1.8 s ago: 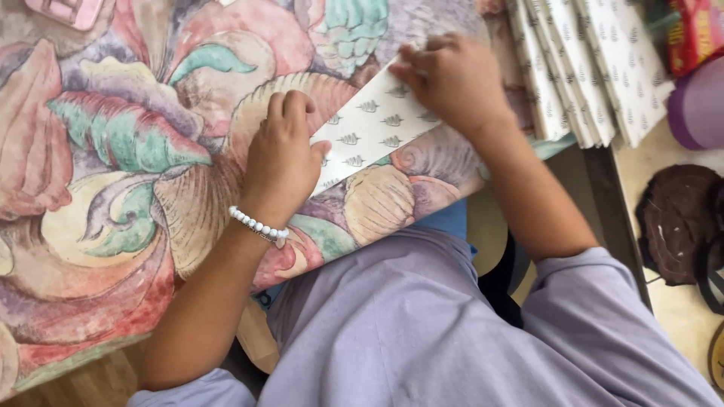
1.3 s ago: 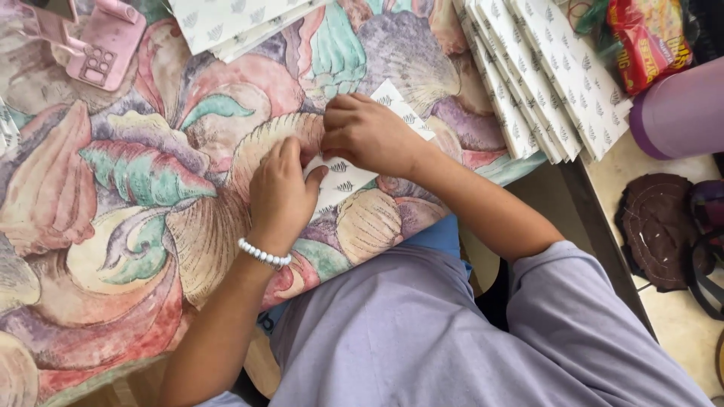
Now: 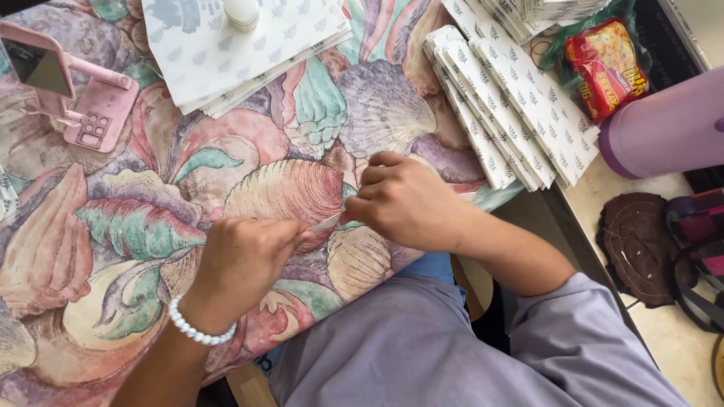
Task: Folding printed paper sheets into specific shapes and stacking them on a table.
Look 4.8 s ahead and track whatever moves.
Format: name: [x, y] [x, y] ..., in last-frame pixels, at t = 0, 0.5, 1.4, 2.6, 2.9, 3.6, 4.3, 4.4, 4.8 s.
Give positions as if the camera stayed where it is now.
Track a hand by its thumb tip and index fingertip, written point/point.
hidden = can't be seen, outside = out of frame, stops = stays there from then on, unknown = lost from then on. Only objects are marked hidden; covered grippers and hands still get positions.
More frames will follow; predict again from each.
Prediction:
folded white printed paper wrapper: [337, 219] [524, 87] [531, 95] stops
white printed paper sheet with logo: [238, 40] [238, 40] [202, 12] [216, 2] [217, 4] [213, 11] [223, 53] [205, 55] [70, 189]
small white bottle: [241, 11] [241, 11] [241, 11] hidden hidden hidden [251, 9] [240, 0] [213, 39]
left hand: [309, 233]/[290, 255] [181, 111]/[172, 103] [197, 99]/[205, 92] [144, 44]/[198, 64] [128, 25]/[133, 28] [161, 31]/[195, 55] [180, 35]/[157, 44] [160, 43]/[159, 54] outside
right hand: [337, 220]/[367, 216] [526, 57]/[544, 34] [223, 53]/[217, 30] [224, 26]/outside [225, 43]/outside [242, 12]/outside [254, 23]/[243, 1] [237, 14]/outside [234, 70]/outside

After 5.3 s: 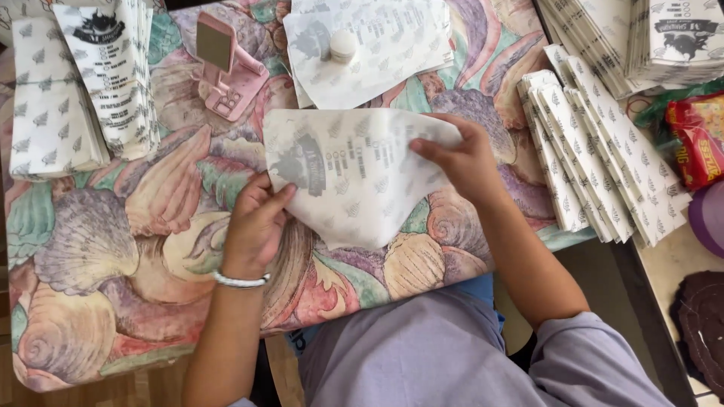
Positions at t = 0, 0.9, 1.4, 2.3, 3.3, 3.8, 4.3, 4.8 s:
white printed paper sheet with logo: [356, 170] [388, 190] [384, 191] [359, 180] [363, 171] [361, 181] [350, 183] [350, 222]
left hand: [294, 187]/[291, 168] [308, 208]/[317, 199] [298, 211]/[306, 196] [276, 202]/[294, 198] [283, 207]/[290, 189] [281, 210]/[291, 205] [281, 205]/[295, 219] [292, 249]/[298, 228]
right hand: [400, 147]/[410, 118] [452, 184]/[477, 155] [448, 182]/[473, 153] [435, 176]/[458, 104] [431, 180]/[455, 144] [419, 188]/[431, 158] [377, 150]/[376, 134] [381, 181]/[381, 181]

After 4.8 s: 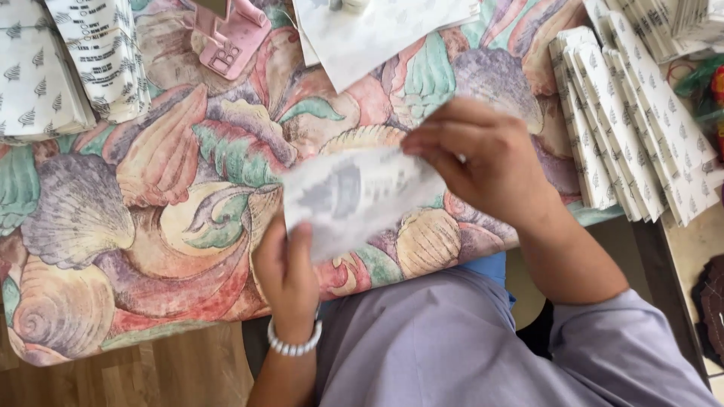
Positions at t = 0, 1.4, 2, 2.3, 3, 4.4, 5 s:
white printed paper sheet with logo: [368, 194] [398, 196] [389, 208] [389, 208] [408, 197] [407, 201] [400, 210]
left hand: [303, 223]/[308, 200] [316, 161]/[329, 158] [305, 163]/[309, 167] [303, 154]/[323, 149] [341, 181]/[348, 149] [350, 180]/[368, 149] [351, 183]/[365, 149]
right hand: [406, 148]/[406, 148] [384, 154]/[369, 154] [383, 154]/[365, 154] [381, 151]/[363, 152] [476, 115]/[428, 127] [454, 143]/[444, 138] [398, 166]/[388, 154]

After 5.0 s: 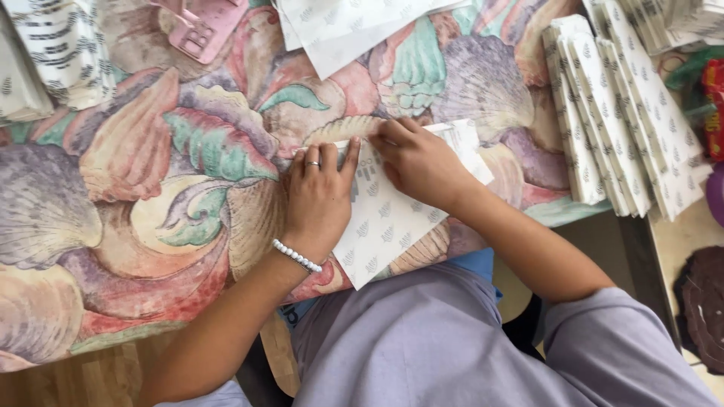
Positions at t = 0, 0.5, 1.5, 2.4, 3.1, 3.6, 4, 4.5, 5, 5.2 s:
white printed paper sheet with logo: [390, 206] [390, 194] [387, 202] [405, 208] [424, 198] [427, 117] [399, 116] [401, 112] [398, 142] [430, 160]
left hand: [339, 177]/[354, 142] [328, 174]/[340, 143] [328, 178]/[337, 143] [399, 167]/[387, 137] [393, 171]/[394, 153] [355, 168]/[357, 167] [371, 203]/[365, 187] [338, 162]/[340, 147] [342, 257]/[314, 172] [331, 157]/[314, 114]
right hand: [389, 159]/[378, 147] [438, 139]/[435, 139] [401, 149]/[394, 149] [467, 132]/[457, 108] [504, 134]/[552, 98] [423, 151]/[442, 121] [422, 143]/[435, 121] [413, 145]/[424, 124] [461, 143]/[459, 111] [451, 127]/[426, 92]

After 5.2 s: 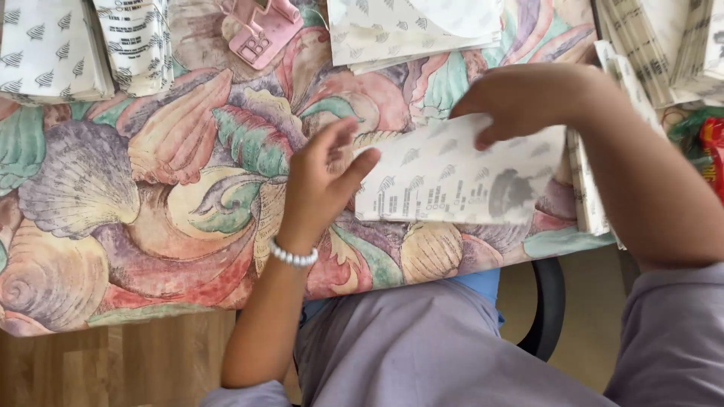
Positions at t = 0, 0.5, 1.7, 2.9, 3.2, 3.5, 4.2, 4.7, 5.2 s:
white printed paper sheet with logo: [452, 175] [423, 147] [444, 165] [436, 170] [439, 171] [441, 171] [448, 168] [446, 169] [447, 161]
left hand: [376, 156]/[358, 121] [352, 142]/[356, 138] [366, 203]/[368, 195] [365, 206]/[368, 202] [364, 214]/[377, 205] [368, 212]/[377, 203] [363, 207]/[377, 202] [362, 204]/[374, 204] [359, 204]/[372, 206]
right hand: [476, 147]/[454, 114] [421, 165]/[416, 151] [404, 192]/[401, 196] [448, 198]/[443, 197] [464, 197]/[458, 197] [476, 199]/[469, 198] [442, 197]/[438, 199] [466, 195]/[462, 197] [397, 184]/[393, 166]

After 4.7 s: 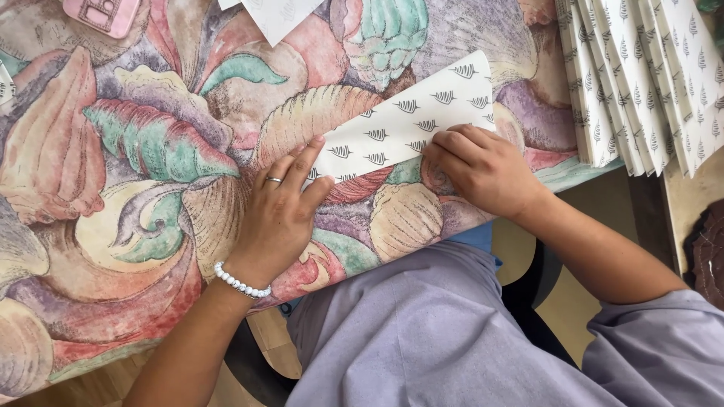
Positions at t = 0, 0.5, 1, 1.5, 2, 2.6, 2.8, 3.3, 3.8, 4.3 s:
white printed paper sheet with logo: [405, 124] [404, 117] [403, 123] [404, 127] [398, 125] [392, 124] [394, 129] [399, 155] [447, 162] [615, 153]
left hand: [311, 191]/[326, 188] [306, 192]/[323, 192] [301, 192]/[325, 182] [303, 202]/[365, 174] [297, 193]/[347, 169] [312, 195]/[355, 169] [315, 180]/[338, 161] [360, 142]/[356, 143] [375, 171]/[349, 201] [289, 147]/[275, 160]
right hand: [435, 155]/[433, 154] [344, 162]/[336, 138] [458, 50]/[470, 61] [447, 150]/[434, 148] [462, 148]/[439, 143] [393, 123]/[354, 116] [476, 85]/[437, 70] [372, 149]/[365, 131] [511, 203]/[557, 126] [702, 131]/[655, 127]

